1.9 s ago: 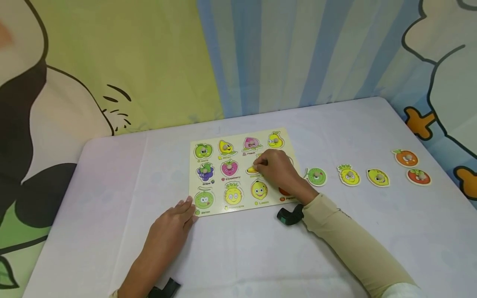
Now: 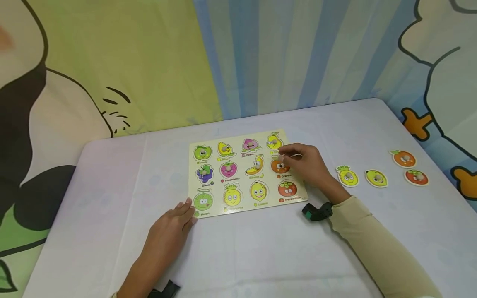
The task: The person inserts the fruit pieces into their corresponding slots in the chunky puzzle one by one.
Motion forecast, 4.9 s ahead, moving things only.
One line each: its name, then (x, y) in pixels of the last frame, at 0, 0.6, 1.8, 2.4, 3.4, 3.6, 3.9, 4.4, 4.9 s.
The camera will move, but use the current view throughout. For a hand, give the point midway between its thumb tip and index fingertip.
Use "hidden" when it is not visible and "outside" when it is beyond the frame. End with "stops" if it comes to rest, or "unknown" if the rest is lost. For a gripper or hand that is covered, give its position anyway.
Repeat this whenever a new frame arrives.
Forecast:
orange fruit puzzle piece: (404, 159) (404, 159) (404, 159) (404, 158) (396, 154) (389, 153) (381, 153) (362, 152) (341, 152)
right hand: (279, 155) (312, 151) (413, 141) (410, 154) (400, 154) (393, 153) (384, 153) (364, 152) (342, 152)

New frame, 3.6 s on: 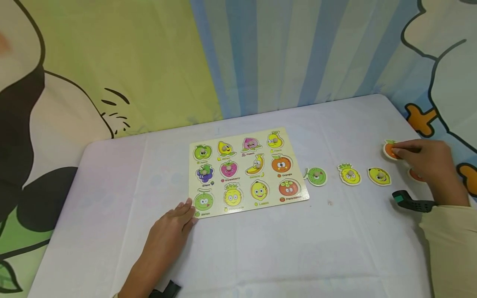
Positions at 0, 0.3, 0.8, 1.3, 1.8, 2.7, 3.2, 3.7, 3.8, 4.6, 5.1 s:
orange fruit puzzle piece: (393, 151) (384, 151) (365, 150) (343, 151) (322, 153) (286, 160) (280, 163) stops
right hand: (397, 151) (387, 150) (366, 150) (344, 150) (320, 151) (285, 159) (279, 162) (278, 163) (278, 164) (278, 164) (289, 156)

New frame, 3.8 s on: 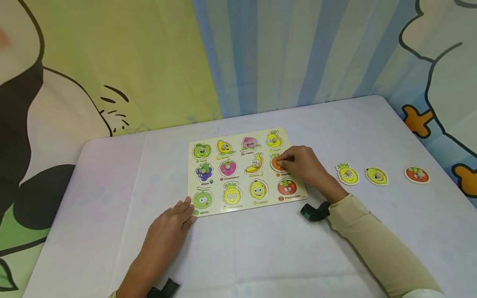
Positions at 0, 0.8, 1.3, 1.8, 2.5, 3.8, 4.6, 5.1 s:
green melon puzzle piece: (315, 176) (315, 176) (315, 176) (315, 176) (314, 176) (307, 174) (282, 178) (265, 182)
right hand: (277, 163) (277, 163) (288, 155) (308, 156) (313, 172) (306, 172) (280, 178) (262, 182)

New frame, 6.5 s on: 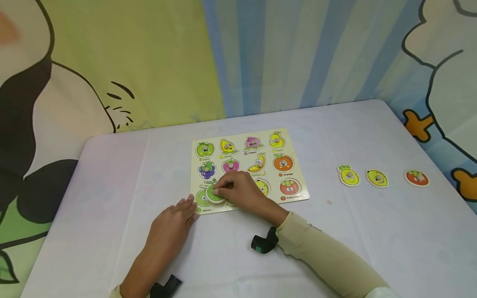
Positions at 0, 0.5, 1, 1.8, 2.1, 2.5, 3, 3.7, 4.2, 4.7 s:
green melon puzzle piece: (215, 194) (202, 196) (204, 198) stops
right hand: (211, 191) (197, 194) (200, 196) (200, 196) (199, 196) (199, 196) (200, 196) (199, 196) (207, 191) (229, 175)

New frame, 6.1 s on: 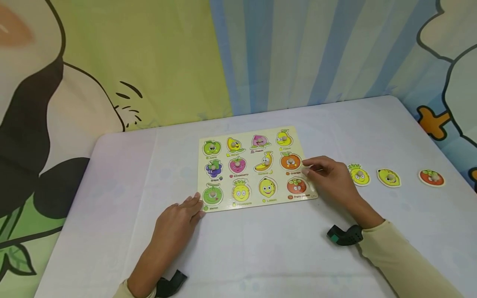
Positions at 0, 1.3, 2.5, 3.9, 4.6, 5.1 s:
yellow pineapple puzzle piece: (360, 175) (356, 175) (317, 172) (241, 188) stops
right hand: (304, 168) (359, 174) (317, 172) (237, 186) (236, 192) (236, 191)

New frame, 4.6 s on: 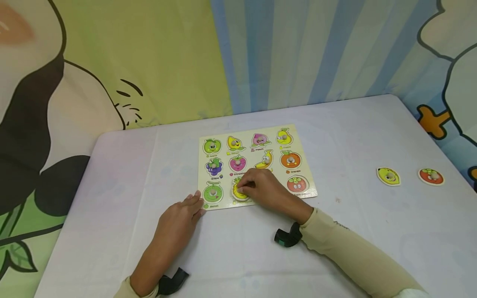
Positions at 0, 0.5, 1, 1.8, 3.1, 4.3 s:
right hand: (236, 190) (236, 189) (236, 189) (236, 189) (251, 180) (329, 171)

